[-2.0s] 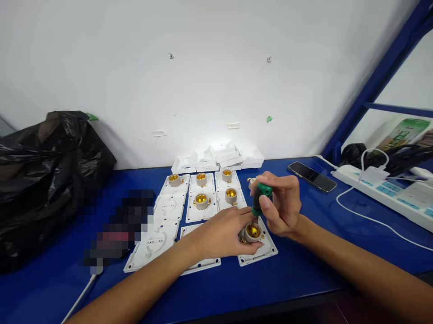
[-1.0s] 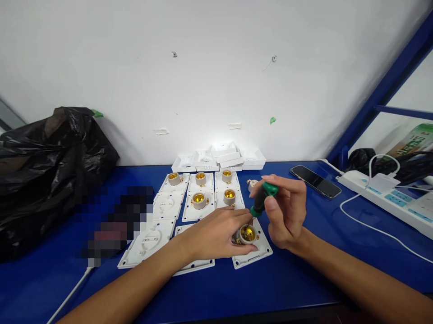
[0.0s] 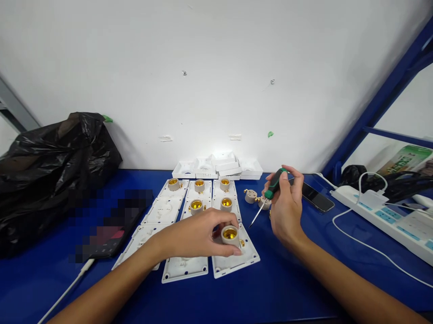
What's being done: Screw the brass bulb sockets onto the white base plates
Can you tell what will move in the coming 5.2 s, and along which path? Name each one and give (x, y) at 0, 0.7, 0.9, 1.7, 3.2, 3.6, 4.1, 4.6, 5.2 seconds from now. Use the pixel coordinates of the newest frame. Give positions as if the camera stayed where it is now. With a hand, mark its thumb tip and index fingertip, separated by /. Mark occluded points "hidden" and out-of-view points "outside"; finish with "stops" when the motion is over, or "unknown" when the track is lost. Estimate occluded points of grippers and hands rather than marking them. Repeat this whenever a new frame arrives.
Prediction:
green and black screwdriver: (272, 189) (255, 208) (254, 210) (258, 210) (250, 211) (252, 205) (260, 199) (269, 180) (284, 175)
white base plate with brass socket attached: (233, 245) (179, 198) (178, 202) (208, 193) (168, 211) stops
white base plate: (186, 256) (186, 256) (186, 256) (186, 256) (186, 256) (186, 256) (234, 243) stops
white base plate: (162, 212) (162, 212) (162, 212) (162, 212) (146, 261) (154, 249) stops
left hand: (244, 257)/(234, 241) (185, 202)/(184, 194) (184, 205)/(182, 196) (210, 193)/(208, 186) (179, 212)/(179, 199) (197, 229)/(203, 212) (246, 265)/(247, 251) (252, 241)/(239, 244) (251, 240)/(239, 245)
right hand: (283, 173)/(283, 168) (260, 204)/(265, 189) (257, 206)/(261, 190) (261, 206)/(264, 192) (250, 205)/(248, 192) (254, 197)/(254, 185) (263, 188)/(263, 177) (268, 176)/(268, 168) (286, 164)/(286, 159)

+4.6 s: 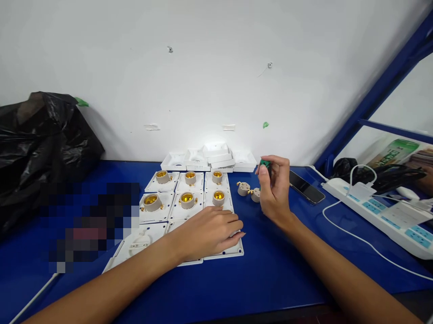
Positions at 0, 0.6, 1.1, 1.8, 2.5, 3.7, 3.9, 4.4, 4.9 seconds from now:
green and black screwdriver: (262, 173) (279, 167) (280, 168) (261, 184) (264, 177) (263, 178) (264, 177) (263, 176) (256, 175)
white base plate: (224, 238) (224, 239) (223, 240) (224, 240) (225, 241) (231, 255) (229, 254) (231, 239) (236, 242)
brass bulb socket: hidden (269, 209) (269, 211) (255, 232) stops
left hand: (244, 234)/(231, 237) (242, 234)/(230, 238) (241, 229)/(229, 235) (249, 238)/(241, 229) (249, 247)/(248, 229) (232, 266)/(235, 250) (228, 265)/(229, 250) (236, 246)/(231, 236) (246, 254)/(232, 235)
right hand: (262, 168)/(262, 160) (281, 155)/(281, 150) (280, 156)/(281, 150) (259, 172)/(262, 165) (264, 165)/(264, 161) (261, 166)/(261, 162) (262, 166)/(261, 162) (260, 167)/(260, 162) (253, 170)/(254, 165)

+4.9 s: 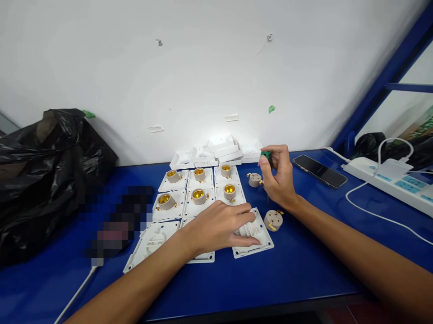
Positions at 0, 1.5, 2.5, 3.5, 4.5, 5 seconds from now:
brass bulb socket: (273, 220) (282, 220) (250, 221) (249, 225) (249, 226) hidden
left hand: (262, 244)/(246, 226) (288, 219)/(287, 203) (253, 231)/(260, 215) (258, 236)/(264, 224) (256, 243)/(263, 227) (272, 224)/(272, 218)

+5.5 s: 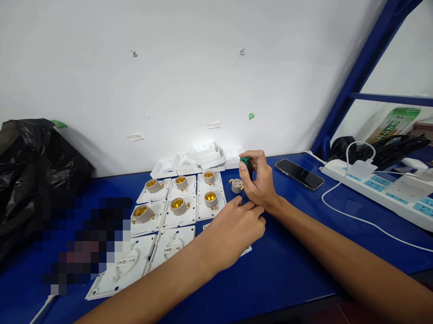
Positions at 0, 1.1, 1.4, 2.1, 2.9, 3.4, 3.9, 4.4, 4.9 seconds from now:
green and black screwdriver: (245, 167) (243, 174) (239, 178) (242, 179) (256, 164) stops
small screw: hidden (227, 207) (221, 202) (223, 199) stops
left hand: (244, 228)/(254, 229) (229, 209)/(228, 207) (225, 202)/(224, 199) (225, 196)/(222, 195) (227, 200)/(221, 195) (227, 201)/(220, 197) (227, 203)/(219, 200) (226, 202)/(220, 199) (229, 207)/(222, 200)
right hand: (239, 166)/(240, 159) (238, 170)/(237, 161) (234, 169)/(234, 159) (233, 179)/(236, 162) (253, 153)/(265, 144) (254, 153)/(265, 144) (252, 153)/(264, 144) stops

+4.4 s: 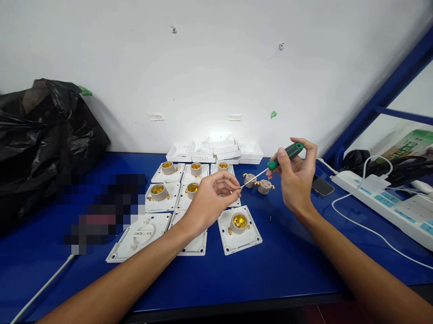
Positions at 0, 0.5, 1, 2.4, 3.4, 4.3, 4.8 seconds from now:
green and black screwdriver: (278, 161) (278, 161) (285, 163) (253, 194) (255, 194) (253, 192) (250, 187)
small screw: (240, 188) (242, 187) (248, 195) hidden hidden hidden hidden
left hand: (245, 192)/(239, 188) (248, 197)/(241, 189) (252, 239)/(247, 203) (245, 240)/(244, 223) (244, 241)/(240, 224) (244, 237)/(240, 223) (246, 236)/(239, 221)
right hand: (277, 150)/(291, 142) (278, 151)/(292, 142) (289, 148)/(302, 140) (246, 200)/(252, 171) (245, 203)/(256, 170) (240, 203)/(245, 170) (244, 196)/(246, 165)

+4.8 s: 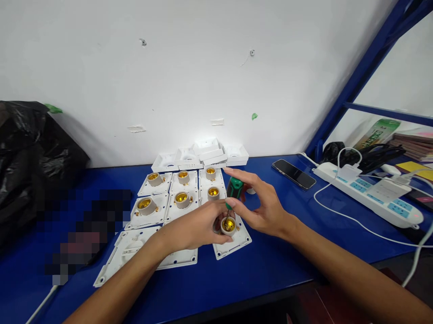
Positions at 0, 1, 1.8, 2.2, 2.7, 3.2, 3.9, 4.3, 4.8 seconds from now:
right hand: (229, 203)/(225, 174) (230, 205)/(226, 178) (230, 208)/(225, 178) (231, 207)/(221, 178) (235, 202)/(230, 171) (233, 205)/(228, 174) (233, 203)/(234, 174) (230, 206)/(229, 177) (231, 203)/(235, 175)

